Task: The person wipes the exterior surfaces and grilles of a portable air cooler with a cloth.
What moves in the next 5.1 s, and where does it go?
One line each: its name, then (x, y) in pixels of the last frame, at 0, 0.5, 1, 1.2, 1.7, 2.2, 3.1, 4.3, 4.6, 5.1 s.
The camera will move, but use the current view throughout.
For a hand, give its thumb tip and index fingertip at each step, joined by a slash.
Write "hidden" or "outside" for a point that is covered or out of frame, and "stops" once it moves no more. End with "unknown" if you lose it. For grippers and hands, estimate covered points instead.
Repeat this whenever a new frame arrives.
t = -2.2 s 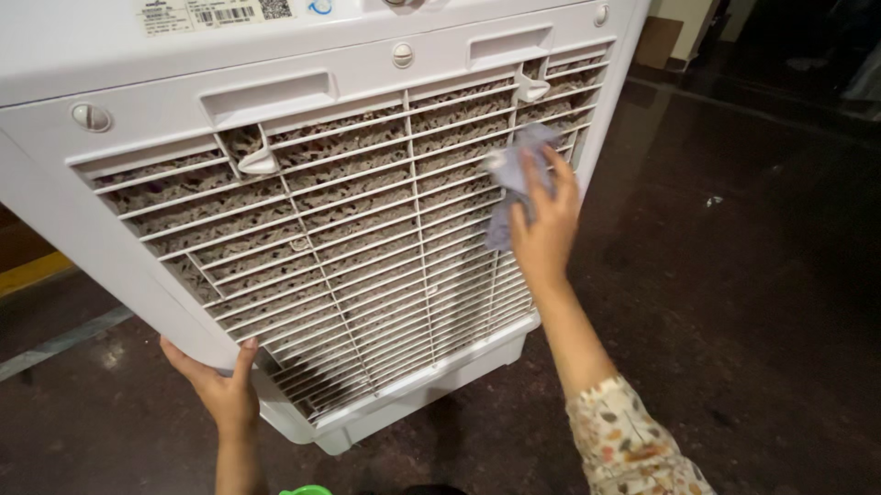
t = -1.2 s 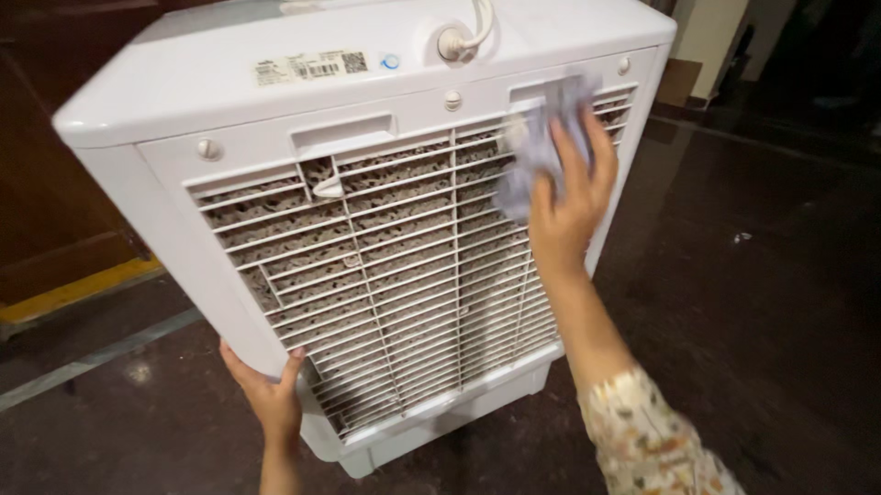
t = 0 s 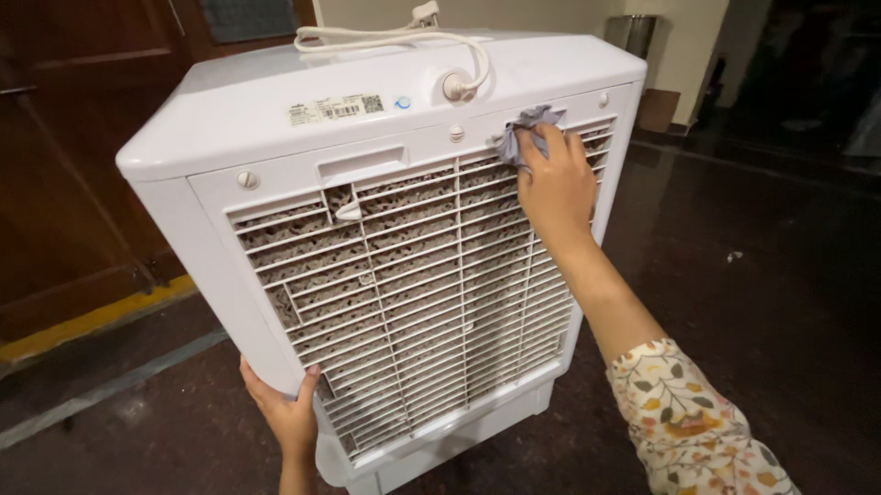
lavender cleaning cloth: (526, 135) (539, 155) (333, 180) (344, 176) (355, 86) (583, 169) (621, 255) (578, 317) (678, 136) (616, 283)
white portable air cooler: (410, 268) (413, 261) (426, 273) (428, 276) (422, 276) (408, 269) (410, 267) (391, 277) (410, 271) (410, 271)
left hand: (317, 367)/(245, 354) (314, 366)/(242, 355) (310, 368)/(239, 356) (312, 369)/(242, 357) (309, 367)/(240, 354) (310, 371)/(241, 359) (312, 373)/(241, 358) (269, 376)/(216, 352) (318, 356)/(296, 339) (426, 315)/(413, 294)
right hand: (526, 170)/(518, 136) (545, 154)/(536, 126) (349, 215)/(320, 180) (369, 219)/(339, 177) (368, 145)/(339, 84) (608, 151)/(603, 132) (625, 204)/(630, 202) (527, 218)/(533, 177) (716, 82)/(729, 55) (595, 310)/(596, 287)

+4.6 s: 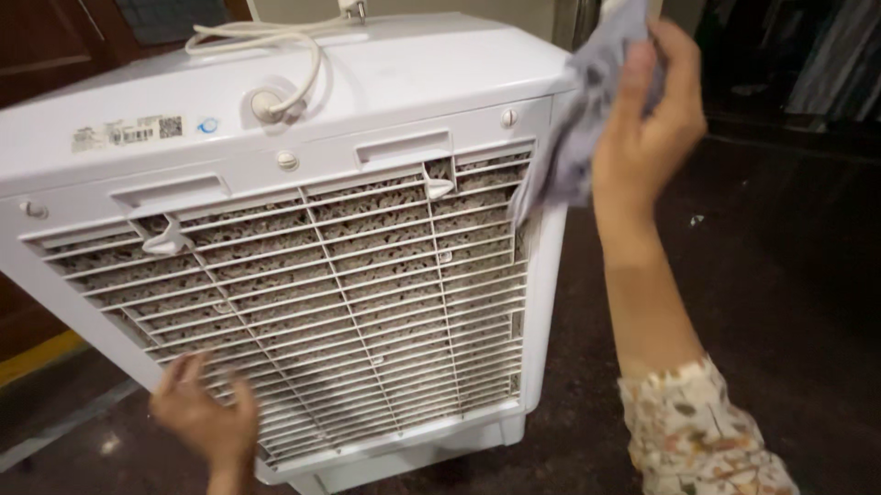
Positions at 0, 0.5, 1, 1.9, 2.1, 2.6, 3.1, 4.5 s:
lavender cleaning cloth: (585, 121) (563, 275) (572, 224) (530, 420) (484, 444) (450, 432) (548, 387) (495, 453)
white portable air cooler: (324, 268) (324, 268) (324, 268) (324, 268) (324, 268) (324, 268) (333, 287) (327, 272)
left hand: (235, 366)/(209, 350) (352, 318)/(337, 297) (344, 319)/(335, 303) (342, 315)/(331, 299) (333, 316)/(322, 300) (311, 346)/(297, 317) (274, 364)/(230, 334) (267, 316)/(241, 308)
right hand: (617, 58)/(634, 26) (542, 303)/(542, 279) (553, 250)/(555, 232) (524, 417)/(541, 389) (483, 430)/(499, 414) (465, 443)/(462, 434) (547, 328)/(565, 295) (455, 370)/(504, 350)

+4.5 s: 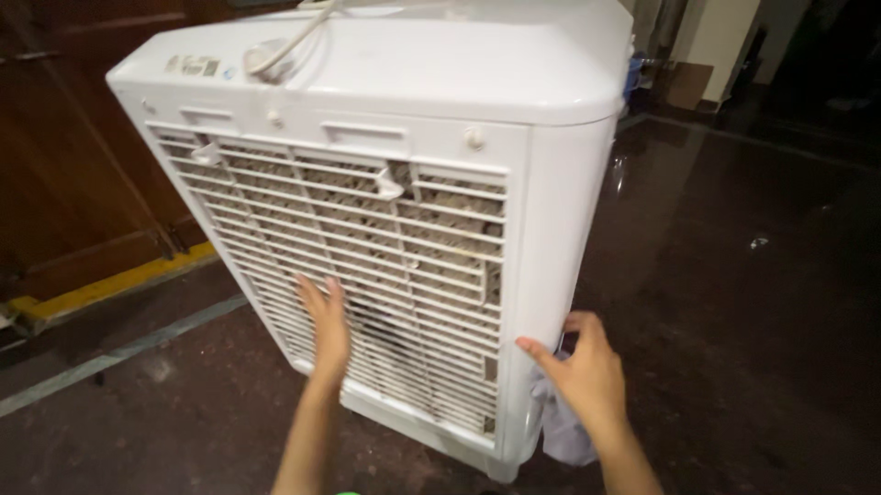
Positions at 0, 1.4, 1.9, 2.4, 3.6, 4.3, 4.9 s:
lavender cleaning cloth: (559, 419) (455, 93) (378, 46) (416, 59) (491, 110) (301, 78) (206, 265)
white portable air cooler: (399, 241) (313, 227) (364, 238) (380, 234) (384, 246) (384, 247) (374, 249)
left hand: (330, 285)/(300, 278) (343, 340)/(240, 309) (334, 333)/(240, 299) (318, 318)/(236, 285) (321, 318)/(238, 287) (322, 316)/(245, 280) (211, 320)/(247, 286)
right hand: (521, 339)/(565, 325) (507, 63)/(506, 50) (379, 59)/(375, 35) (423, 78)/(420, 46) (484, 127)/(473, 95) (319, 156)/(277, 104) (216, 311)/(192, 284)

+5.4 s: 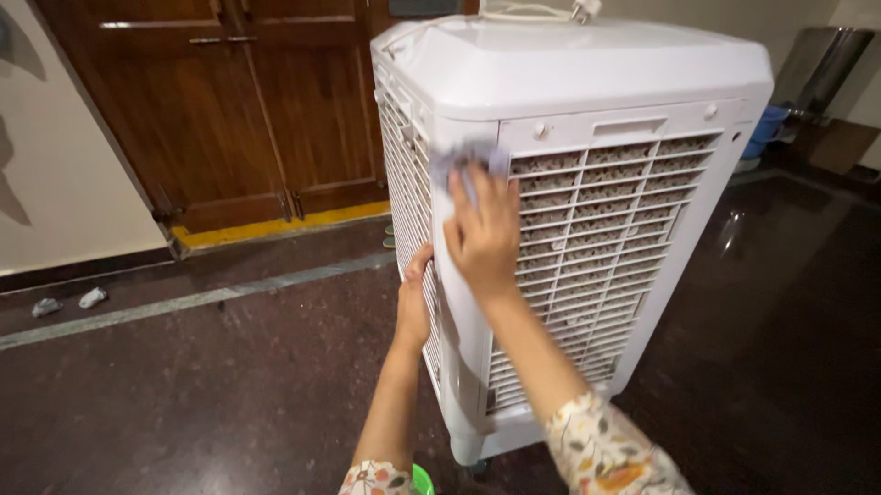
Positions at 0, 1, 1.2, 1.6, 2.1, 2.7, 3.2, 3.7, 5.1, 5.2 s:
lavender cleaning cloth: (468, 165) (442, 369) (467, 458) (484, 331) (496, 365) (480, 349) (491, 357) (516, 485) (533, 457) (527, 453)
white portable air cooler: (551, 227) (558, 243) (558, 243) (557, 242) (558, 241) (556, 244) (556, 250) (546, 259) stops
left hand: (408, 270)/(433, 247) (400, 264)/(435, 250) (459, 291)/(433, 255) (445, 284)/(433, 253) (443, 282)/(432, 252) (446, 285)/(429, 254) (472, 292)/(433, 255) (469, 290)/(431, 253) (468, 299)/(427, 258) (469, 301)/(429, 259)
right hand: (456, 210)/(457, 173) (458, 397)/(447, 385) (486, 488)/(471, 478) (506, 334)/(511, 302) (511, 351)/(522, 318) (490, 342)/(496, 308) (500, 360)/(505, 329) (519, 465)/(522, 437) (538, 448)/(532, 437) (551, 443)/(545, 433)

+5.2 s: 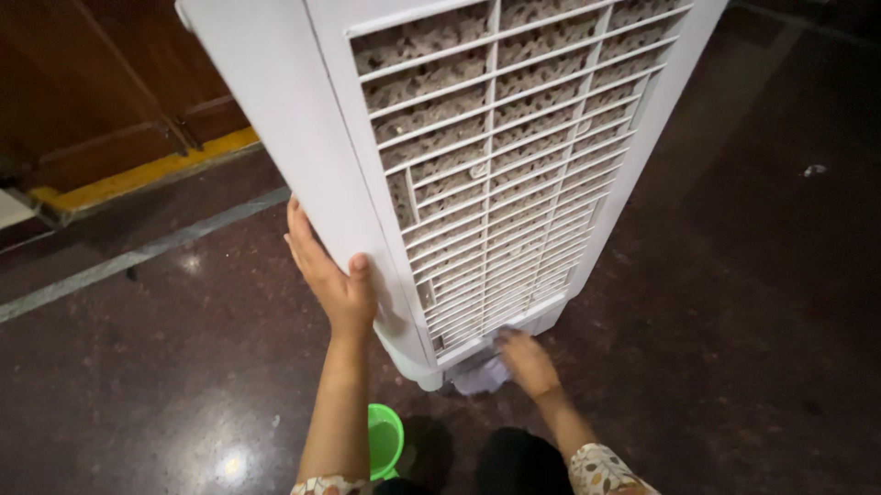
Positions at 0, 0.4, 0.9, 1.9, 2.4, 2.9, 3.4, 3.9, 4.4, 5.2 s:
lavender cleaning cloth: (482, 371) (507, 381) (535, 333) (474, 370) (677, 89) (586, 270) (553, 320) (457, 375) (472, 342) (461, 384)
white portable air cooler: (461, 172) (456, 168) (461, 160) (463, 157) (450, 148) (462, 155) (471, 179) (465, 179) (465, 195) (443, 196)
left hand: (359, 258)/(301, 200) (360, 257)/(299, 201) (405, 249)/(318, 233) (396, 250)/(303, 236) (398, 251)/(310, 235) (396, 249)/(312, 234) (379, 245)/(308, 213) (365, 249)/(294, 205) (406, 241)/(287, 194) (397, 243)/(271, 192)
right hand: (505, 357)/(498, 349) (513, 364)/(491, 344) (536, 333)/(528, 317) (508, 344)/(520, 326) (713, 33)/outside (612, 239)/(631, 220) (553, 315)/(585, 295) (476, 354)/(491, 336) (463, 359)/(468, 341) (438, 404)/(432, 392)

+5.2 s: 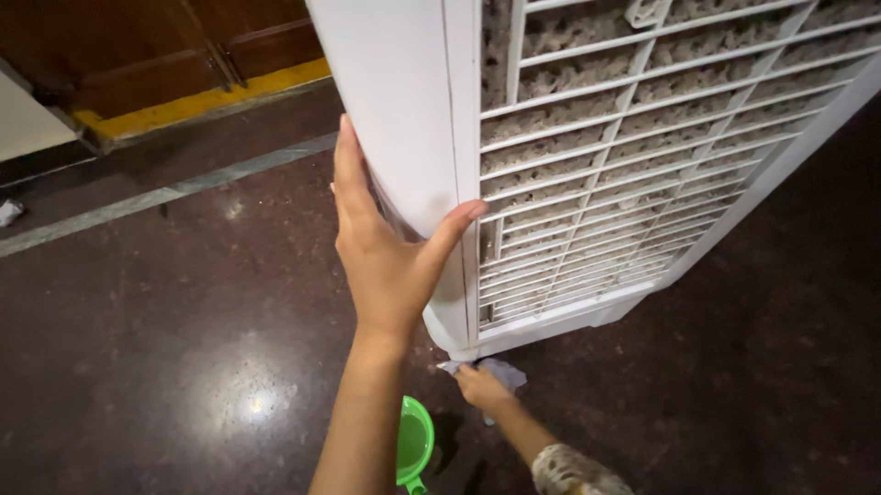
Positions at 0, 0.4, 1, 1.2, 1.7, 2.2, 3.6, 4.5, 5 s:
lavender cleaning cloth: (493, 373) (501, 357) (540, 345) (578, 329) (543, 341) (598, 312) (478, 378) (503, 366) (502, 386)
white portable air cooler: (564, 151) (556, 155) (557, 144) (554, 149) (552, 154) (551, 153) (525, 173) (519, 163) (546, 162)
left hand: (486, 209)/(339, 121) (487, 205)/(333, 131) (475, 207)/(347, 141) (466, 212)/(345, 150) (448, 214)/(353, 164) (435, 210)/(347, 174) (427, 214)/(323, 171) (435, 231)/(316, 178) (449, 212)/(315, 140)
right hand: (465, 390)/(460, 376) (506, 352)/(514, 338) (577, 326)/(585, 322) (585, 320)/(602, 313) (569, 322)/(581, 316) (634, 295)/(657, 285) (471, 373)/(474, 357) (477, 349)/(477, 337) (487, 413)/(475, 409)

